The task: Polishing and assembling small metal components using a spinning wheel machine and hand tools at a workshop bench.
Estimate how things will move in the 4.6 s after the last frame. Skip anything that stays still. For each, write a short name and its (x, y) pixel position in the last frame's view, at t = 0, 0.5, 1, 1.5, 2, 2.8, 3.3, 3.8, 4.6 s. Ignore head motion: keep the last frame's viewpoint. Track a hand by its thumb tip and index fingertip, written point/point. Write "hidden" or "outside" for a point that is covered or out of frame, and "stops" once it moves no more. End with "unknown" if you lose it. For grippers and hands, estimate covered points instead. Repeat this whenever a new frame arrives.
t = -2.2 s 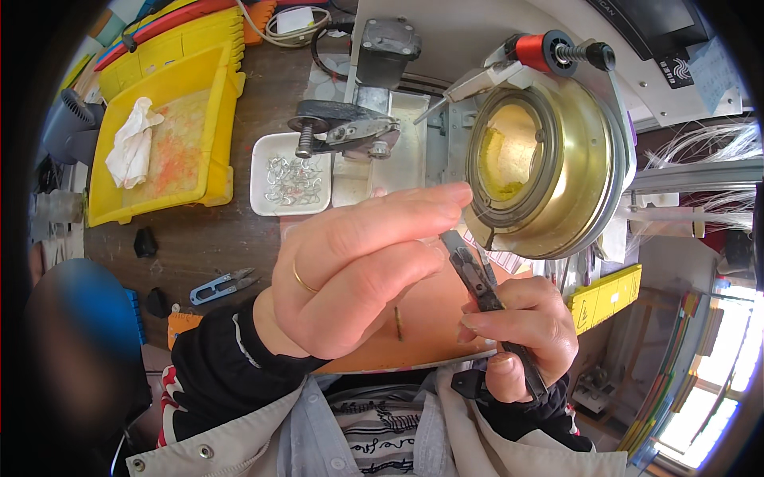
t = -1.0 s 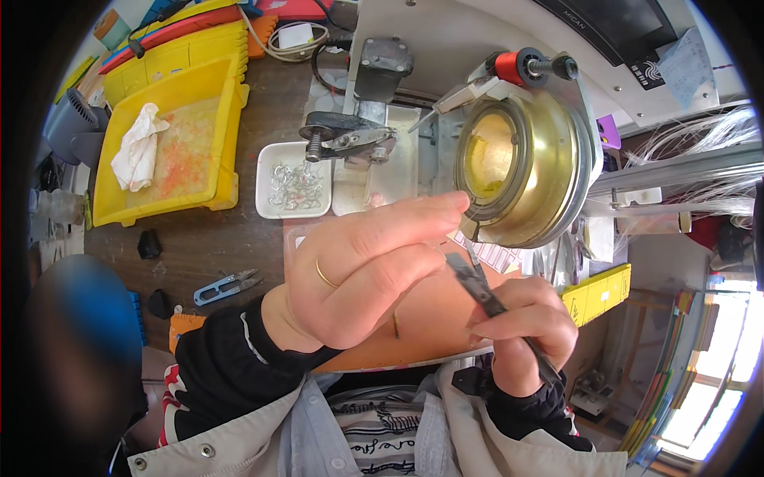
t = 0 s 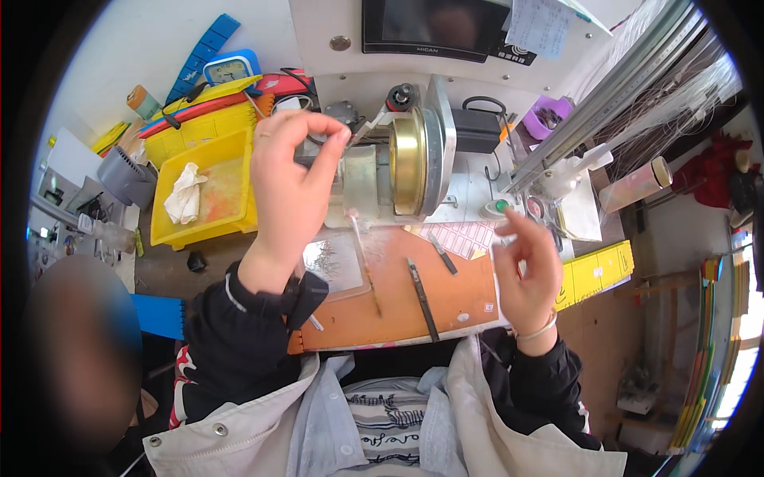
small fishing hook with clear line: hidden hidden (485, 251) (525, 290) (534, 297) (532, 337) (536, 327) hidden hidden
left hand: (339, 141)/(333, 137) (389, 165)/(389, 155) (435, 242)/(455, 201) (496, 284)/(507, 277) (494, 289)/(504, 288) (487, 317)/(496, 319) (489, 300)/(488, 299) (348, 206)/(354, 210) (372, 202)/(367, 212)
right hand: (496, 246)/(503, 210) (426, 172)/(422, 158) (494, 256)/(494, 242) (520, 301)/(526, 286) (521, 301)/(559, 282) (531, 360)/(525, 339) (535, 349)/(524, 328) (539, 223)/(554, 183) unknown

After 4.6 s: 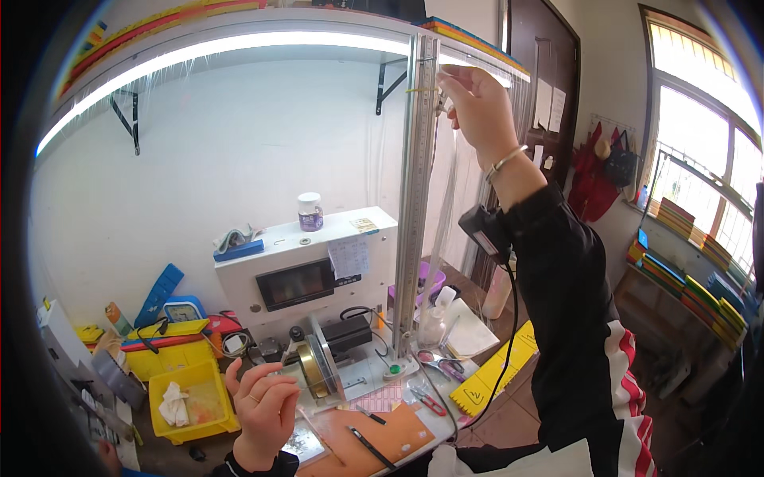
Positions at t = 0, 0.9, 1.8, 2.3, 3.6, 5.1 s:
small fishing hook with clear line: hidden hidden (388, 396) (415, 394) (445, 418) (309, 407)
left hand: (294, 390)/(292, 394) (318, 396)/(317, 399) (368, 400)/(371, 395) (397, 399)/(399, 391) (443, 421)/(452, 417) (300, 407)/(300, 403)
right hand: (442, 80)/(441, 77) (419, 62)/(422, 72) (411, 385)/(407, 376) (432, 395)/(426, 384) (559, 401)/(557, 393) (402, 327)/(401, 323)

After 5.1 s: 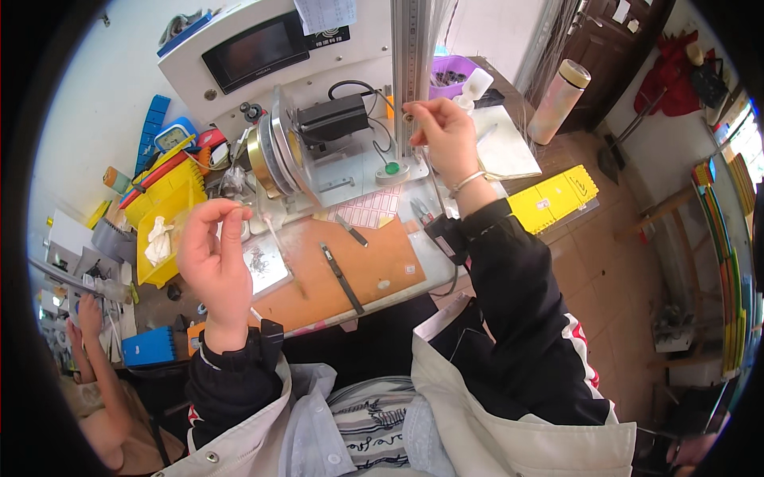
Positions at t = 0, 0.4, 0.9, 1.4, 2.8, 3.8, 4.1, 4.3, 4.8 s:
small fishing hook with clear line: (253, 212) (295, 222) (525, 335) (531, 320) hidden hidden hidden hidden hidden
left hand: (231, 212)/(233, 206) (282, 225)/(278, 221) (514, 332)/(523, 328) (521, 315)/(534, 303) (485, 250)/(500, 234) stops
right hand: (413, 111)/(414, 106) (532, 265)/(529, 231) (514, 340)/(518, 325) (533, 325)/(533, 322) (549, 233)/(553, 234) (577, 210)/(582, 213) stops

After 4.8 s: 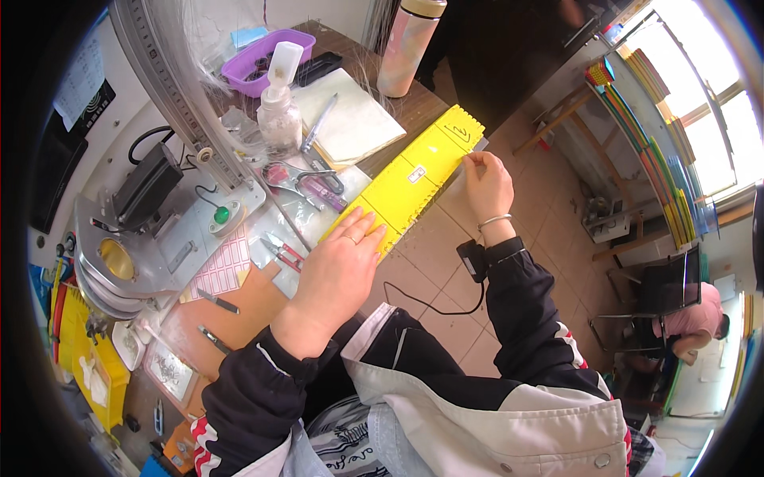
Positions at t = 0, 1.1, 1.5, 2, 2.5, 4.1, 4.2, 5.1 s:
left hand: (374, 255)/(381, 230) (373, 252)/(381, 228) (374, 253)/(380, 228) (376, 254)/(380, 228) (377, 250)/(383, 224) (169, 342)/(189, 335) (171, 338)/(191, 333) (243, 352)/(279, 299)
right hand: (467, 159)/(473, 161) (468, 161)/(473, 160) (462, 151)/(469, 152) (465, 156)/(469, 154) (493, 144)/(487, 147) unknown

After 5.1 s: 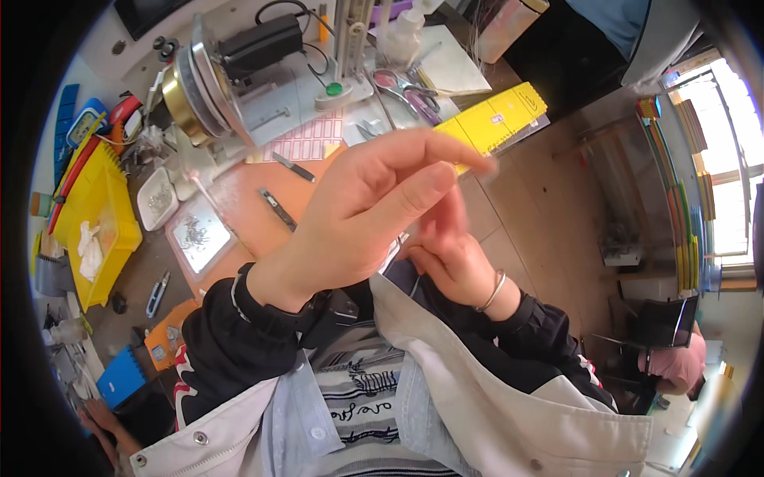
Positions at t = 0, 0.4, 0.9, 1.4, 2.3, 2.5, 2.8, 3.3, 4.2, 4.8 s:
strand of clear fishing line: (539, 55) (488, 193) (488, 189) (498, 196) (373, 35) (359, 46) (348, 50) (236, 77) hidden hidden
left hand: (419, 139)/(453, 120) (369, 126)/(408, 141) (335, 124)/(375, 136) (256, 100)/(293, 95) (310, 219)/(318, 208) (267, 235)/(269, 208) (238, 235)/(242, 210) (165, 158)/(157, 133) (176, 129)/(164, 76) (112, 188)/(117, 161)
right hand: (417, 253)/(408, 254) (505, 220)/(502, 221) (490, 224)/(486, 220) (513, 226)/(507, 216) (375, 54)/(368, 38) (380, 44)/(375, 42) (365, 47)/(365, 53) (248, 83)/(246, 85) (222, 103)/(216, 104) (289, 63)/(286, 62)

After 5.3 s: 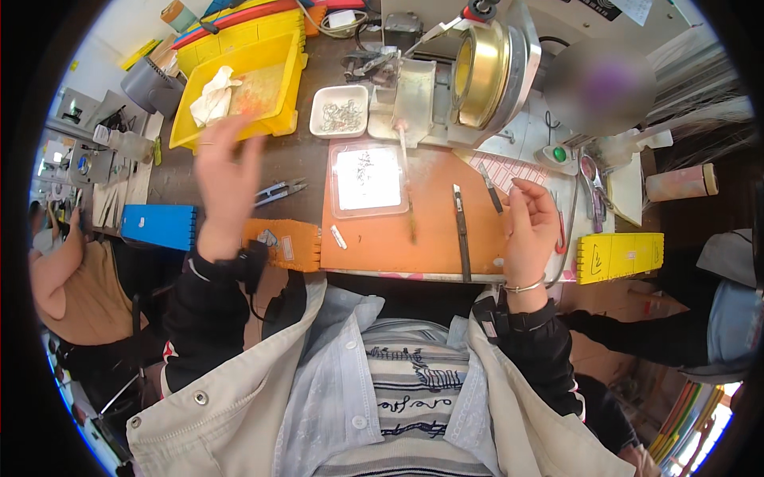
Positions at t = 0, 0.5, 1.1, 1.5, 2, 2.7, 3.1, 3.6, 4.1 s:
strand of clear fishing line: (513, 181) (501, 193) (430, 205) (457, 205) (449, 202) (379, 187) (368, 168) (375, 168) (367, 166)
left hand: (261, 140)/(264, 118) (354, 190)/(351, 182) (352, 197)/(347, 193) (361, 179)/(362, 168) (369, 174)/(371, 165) (357, 158)/(361, 155) (361, 156)/(365, 155) (355, 165)/(355, 160) (353, 166)/(355, 160)
right hand: (514, 191)/(515, 181) (502, 202)/(502, 194) (436, 213)/(436, 207) (459, 213)/(458, 204) (455, 212)/(453, 203) (388, 197)/(387, 188) (370, 177)/(375, 166) (380, 173)/(386, 173) (372, 182)/(377, 165)

